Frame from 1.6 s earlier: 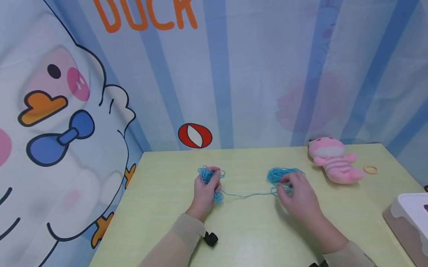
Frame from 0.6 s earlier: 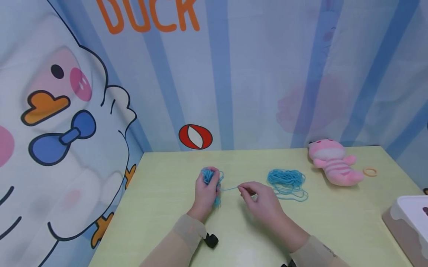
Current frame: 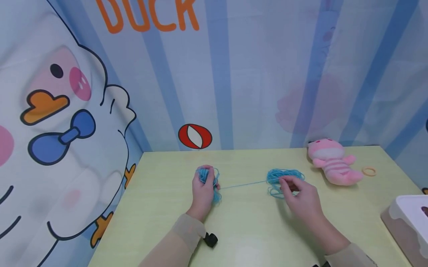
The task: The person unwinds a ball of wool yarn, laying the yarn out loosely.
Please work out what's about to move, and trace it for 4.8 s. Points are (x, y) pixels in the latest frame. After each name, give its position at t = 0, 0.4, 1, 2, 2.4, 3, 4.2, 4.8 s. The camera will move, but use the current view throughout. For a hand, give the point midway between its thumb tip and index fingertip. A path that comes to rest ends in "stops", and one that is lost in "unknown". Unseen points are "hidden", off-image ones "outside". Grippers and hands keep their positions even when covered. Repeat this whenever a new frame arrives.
right hand: (274, 178) (288, 174) (300, 183) (227, 188) (244, 178) (281, 166) (242, 181) (236, 181)

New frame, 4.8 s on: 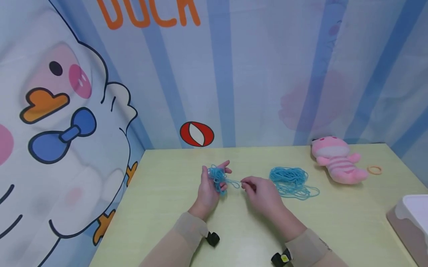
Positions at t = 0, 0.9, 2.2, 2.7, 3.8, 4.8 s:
blue wool yarn ball: (217, 177) (231, 181) (218, 174) (222, 175) (229, 180) (212, 170)
left hand: (218, 159) (231, 172) (219, 165) (223, 167) (233, 174) (218, 168)
right hand: (238, 180) (255, 163) (300, 183) (260, 175) (249, 176) (288, 181)

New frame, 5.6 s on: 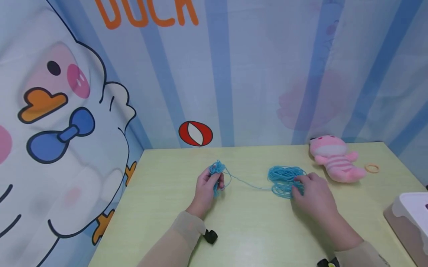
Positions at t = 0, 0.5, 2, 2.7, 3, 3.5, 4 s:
blue wool yarn ball: (217, 172) (221, 175) (228, 178) (227, 175) (222, 173) (214, 170) (217, 172)
left hand: (220, 169) (226, 169) (233, 172) (230, 174) (225, 170) (219, 167) (223, 168)
right hand: (285, 180) (237, 177) (240, 177) (258, 174) (268, 175) (293, 175) (298, 184)

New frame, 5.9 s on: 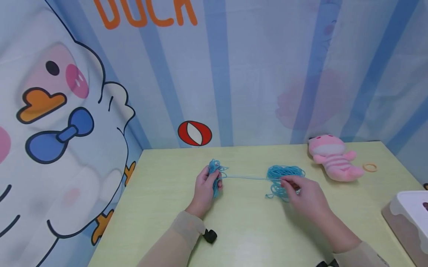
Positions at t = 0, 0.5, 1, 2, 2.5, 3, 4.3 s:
right hand: (275, 178) (293, 177) (306, 183) (233, 177) (265, 170) (294, 178) (277, 184)

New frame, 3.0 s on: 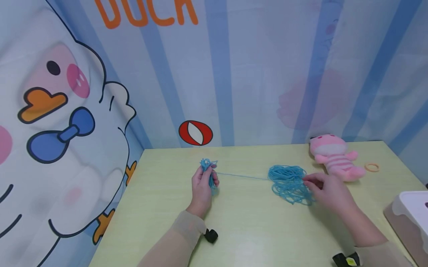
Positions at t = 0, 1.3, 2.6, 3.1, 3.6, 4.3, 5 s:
right hand: (295, 178) (278, 183) (236, 174) (266, 173) (288, 173) (293, 178) (235, 175)

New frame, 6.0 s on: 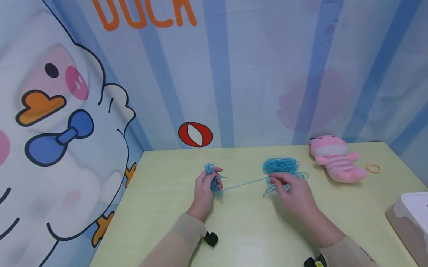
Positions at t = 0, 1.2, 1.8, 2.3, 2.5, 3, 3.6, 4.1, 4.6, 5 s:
right hand: (265, 174) (290, 175) (229, 180) (240, 178) (252, 176) (279, 171) (296, 174) (296, 179) (248, 171) (228, 171)

